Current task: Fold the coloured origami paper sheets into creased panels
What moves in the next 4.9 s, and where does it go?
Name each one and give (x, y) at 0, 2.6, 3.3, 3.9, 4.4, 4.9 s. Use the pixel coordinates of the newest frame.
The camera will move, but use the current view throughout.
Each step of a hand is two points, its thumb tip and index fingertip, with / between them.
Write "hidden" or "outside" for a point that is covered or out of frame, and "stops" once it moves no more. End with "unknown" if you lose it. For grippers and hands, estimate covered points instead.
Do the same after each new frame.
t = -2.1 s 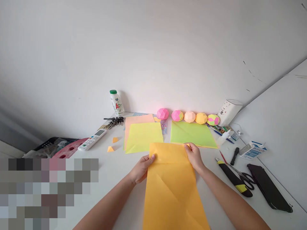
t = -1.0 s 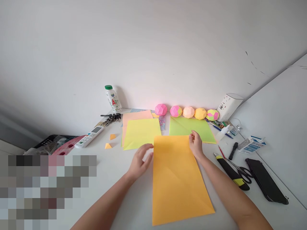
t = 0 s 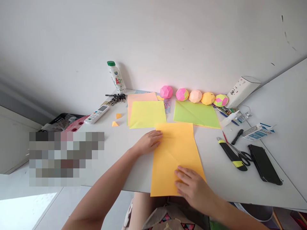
orange paper sheet: (176, 157) (199, 159) (170, 151) (173, 150) (168, 156) (168, 156)
left hand: (160, 142)/(165, 137) (162, 144)/(170, 138) (152, 135)/(154, 131) (163, 155)/(168, 139) (163, 153)/(168, 139) (140, 123)/(142, 119)
right hand: (177, 189)/(174, 183) (199, 134)/(193, 142) (195, 144)/(202, 147) (194, 135)/(197, 127) stops

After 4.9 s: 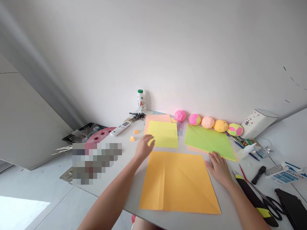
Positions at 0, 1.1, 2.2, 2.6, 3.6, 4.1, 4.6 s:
yellow creased paper sheet: (163, 134) (163, 134) (163, 134) (164, 135) (165, 135) (165, 133) (182, 169)
left hand: (154, 142)/(155, 139) (141, 142)/(138, 139) (149, 143)/(147, 135) (148, 141)/(147, 135) (151, 140)/(150, 136) (151, 138)/(150, 134) unknown
right hand: (206, 162)/(208, 154) (206, 163)/(208, 155) (206, 162)/(208, 155) (206, 162)/(208, 155) (183, 144)/(185, 141) (175, 128)/(177, 127) (195, 134)/(193, 133)

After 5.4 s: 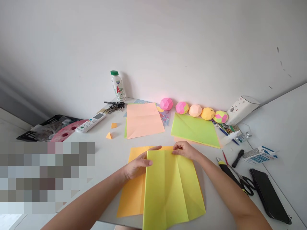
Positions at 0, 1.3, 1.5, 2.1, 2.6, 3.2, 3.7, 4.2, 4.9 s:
yellow creased paper sheet: (172, 187) (161, 180) (163, 184) (161, 199) (162, 197) (158, 190) (155, 187) (164, 195) (164, 193)
left hand: (153, 162)/(161, 149) (145, 148)/(141, 148) (143, 152)/(142, 152) (143, 161)/(143, 158) unknown
right hand: (171, 153)/(174, 152) (177, 150)/(180, 149) (182, 151)/(181, 153) (186, 162)/(183, 164) (189, 162)/(184, 162) (185, 167)/(180, 160) (186, 167)/(179, 160) (187, 164)/(180, 161) (175, 166)/(167, 159)

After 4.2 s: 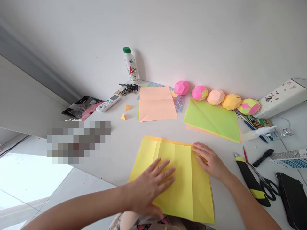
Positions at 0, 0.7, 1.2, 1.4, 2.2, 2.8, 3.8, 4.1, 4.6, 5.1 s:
yellow creased paper sheet: (172, 178) (172, 177) (173, 176) (173, 176) (173, 175) (171, 169) (169, 165) (171, 173) stops
left hand: (161, 209)/(175, 177) (148, 205)/(167, 180) (152, 205)/(170, 181) (153, 205)/(170, 178) (159, 184)/(165, 164) (160, 175)/(159, 148) (161, 172)/(158, 148) (162, 166)/(158, 151) (156, 164)/(164, 147) unknown
right hand: (198, 155)/(191, 150) (185, 154)/(178, 147) (181, 154)/(176, 144) (181, 154)/(176, 143) (182, 155)/(176, 144) (182, 156)/(176, 143) (182, 155)/(176, 143) (186, 159)/(181, 148) (200, 175)/(197, 161) (200, 176)/(197, 161)

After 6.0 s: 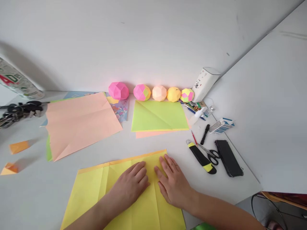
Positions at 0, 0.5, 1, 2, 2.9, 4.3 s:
thin red pen refill: (194, 138) (194, 138) (194, 138) (192, 134) (163, 160) (161, 151)
left hand: (141, 181)/(142, 183) (144, 186)/(152, 177) (146, 186)/(153, 172) (148, 187)/(154, 170) (146, 184)/(155, 170) (149, 189)/(154, 170)
right hand: (160, 182)/(155, 169) (185, 147)/(183, 146) (200, 135)/(201, 135) (194, 136)/(195, 139) (169, 167)/(161, 158) (149, 150)/(153, 154)

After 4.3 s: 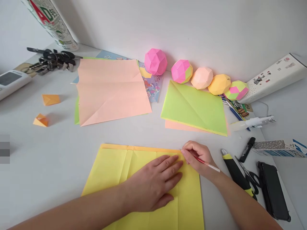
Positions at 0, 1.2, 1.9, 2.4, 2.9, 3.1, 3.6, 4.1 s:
yellow creased paper sheet: (144, 194) (144, 194) (144, 194) (144, 194) (144, 194) (149, 198) (149, 194) (149, 188)
thin red pen refill: (202, 162) (197, 157) (196, 156) (199, 152) (196, 168) (194, 175) (194, 172) (195, 171)
left hand: (174, 198)/(182, 176) (174, 197)/(181, 175) (175, 198)/(181, 175) (174, 199)/(181, 175) (174, 196)/(181, 174) (175, 194)/(182, 172) (175, 190)/(183, 170) (175, 187)/(184, 169)
right hand: (184, 151)/(185, 157) (180, 150)/(187, 156) (179, 149)/(187, 156) (181, 145)/(188, 152) (184, 150)/(175, 145) (181, 156)/(171, 149) stops

